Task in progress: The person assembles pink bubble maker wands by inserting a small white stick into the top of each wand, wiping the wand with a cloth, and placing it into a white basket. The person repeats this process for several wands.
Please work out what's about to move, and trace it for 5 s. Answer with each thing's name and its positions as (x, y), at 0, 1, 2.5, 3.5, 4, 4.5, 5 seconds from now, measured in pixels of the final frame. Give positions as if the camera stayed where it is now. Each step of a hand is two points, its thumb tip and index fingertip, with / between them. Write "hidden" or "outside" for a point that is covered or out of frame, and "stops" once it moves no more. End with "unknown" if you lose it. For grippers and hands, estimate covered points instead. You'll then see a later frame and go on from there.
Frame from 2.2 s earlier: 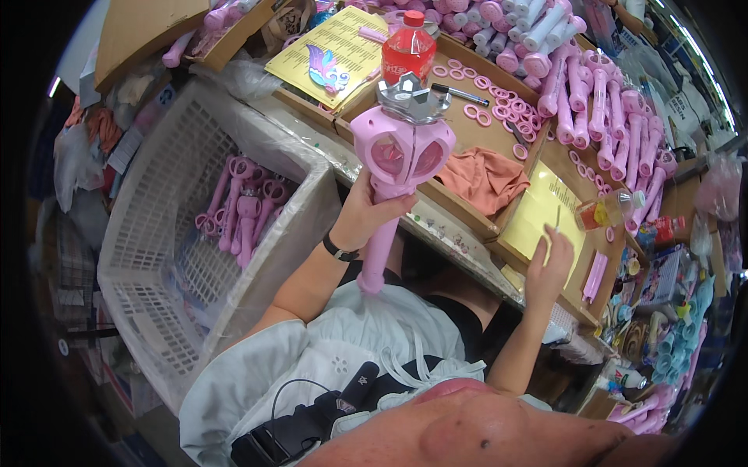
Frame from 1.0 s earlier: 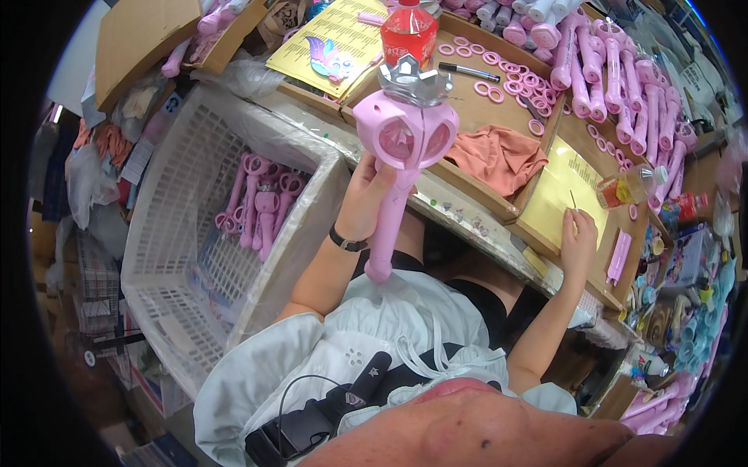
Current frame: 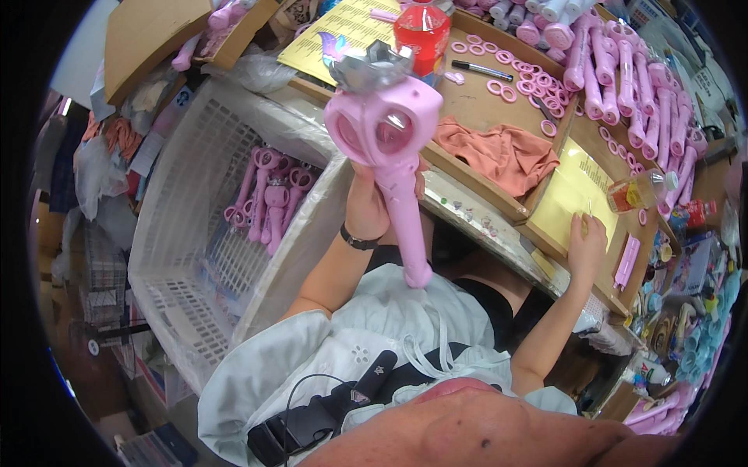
pink bubble wand with silver crown: (395, 177) (387, 173) (412, 174) (374, 188) (405, 198) (422, 201) (421, 196)
small white screwdriver: (588, 212) hidden hidden (577, 244) (547, 239) (495, 230) (463, 208)
left hand: (349, 162)/(409, 150) (346, 155)/(381, 141) (374, 152)/(402, 136) (349, 154)/(393, 148) (384, 156)/(428, 161) (412, 163)/(439, 175) (427, 177)/(429, 160)
right hand: (578, 217)/(586, 218) (576, 218)/(578, 220) (452, 297)/(454, 263) (571, 241)/(570, 239) (574, 240)/(577, 256) (514, 250)/(519, 237) (476, 227)/(482, 215)

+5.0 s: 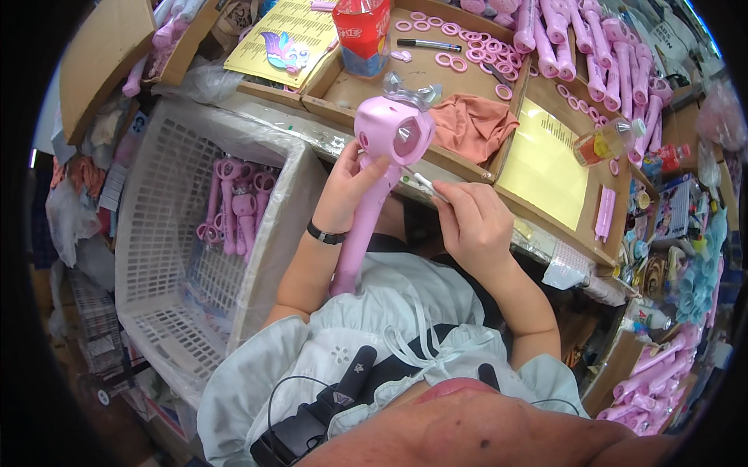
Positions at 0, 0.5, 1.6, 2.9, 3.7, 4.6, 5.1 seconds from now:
small white screwdriver: (424, 182) (429, 191) (437, 203) (435, 205) (450, 203) (441, 203) (444, 206)
left hand: (384, 157)/(384, 140) (392, 174)/(376, 141) (407, 198)/(380, 147) (409, 195)/(388, 150) (409, 184)/(389, 147) (414, 195)/(384, 142) (414, 192)/(376, 138)
right hand: (441, 200)/(445, 186) (433, 202)/(447, 201) (436, 207)/(442, 203) (449, 201)/(437, 216) (442, 197)/(439, 200) (441, 205)/(436, 209) (442, 206)/(443, 199)

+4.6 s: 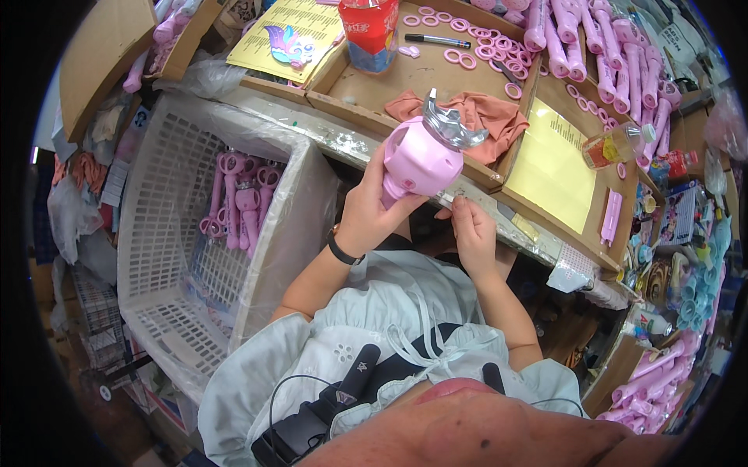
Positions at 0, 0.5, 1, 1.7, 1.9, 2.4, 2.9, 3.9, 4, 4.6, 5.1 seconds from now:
pink bubble wand with silver crown: (397, 187) (400, 184) (398, 186) (401, 199) (406, 211) (316, 181) (297, 185) (308, 163) (305, 165) (298, 169) (344, 174)
small white screwdriver: (448, 202) (451, 205) (448, 209) (496, 198) (508, 196) (534, 190) (534, 190) hidden hidden hidden hidden
left hand: (421, 195)/(391, 141) (421, 193)/(383, 136) (420, 197)/(383, 138) (420, 214)/(391, 149) (419, 227)/(403, 159) (273, 175)/(301, 140) (257, 204)/(267, 143) (249, 191)/(260, 139) (248, 193)/(258, 140) (244, 203)/(250, 148) (286, 217)/(291, 146)
right hand: (448, 206)/(443, 210) (449, 206)/(450, 200) (445, 208)/(448, 209) (447, 212)/(439, 232) (441, 224)/(436, 245) (545, 170)/(546, 166) (549, 120)/(560, 111) (556, 120)/(559, 117) (557, 120)/(562, 119) (575, 109)/(578, 108) (512, 170)/(518, 168)

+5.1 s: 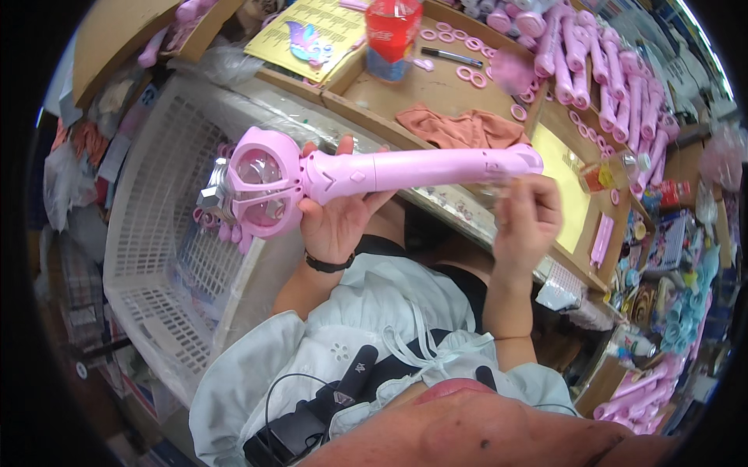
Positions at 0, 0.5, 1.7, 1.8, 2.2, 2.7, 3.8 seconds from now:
pink bubble wand with silver crown: (356, 174) hidden (365, 189) (366, 189) (367, 189) (346, 196) (395, 130)
clear printed label sticker: (496, 183) (454, 188) (452, 187) (452, 188) (452, 187) (436, 192) (412, 220)
right hand: (517, 185)/(522, 184) (478, 194)/(482, 188) (473, 191)/(477, 189) (472, 191)/(476, 189) (471, 192)/(476, 191) (507, 192)/(546, 180) (394, 280)/(396, 249)

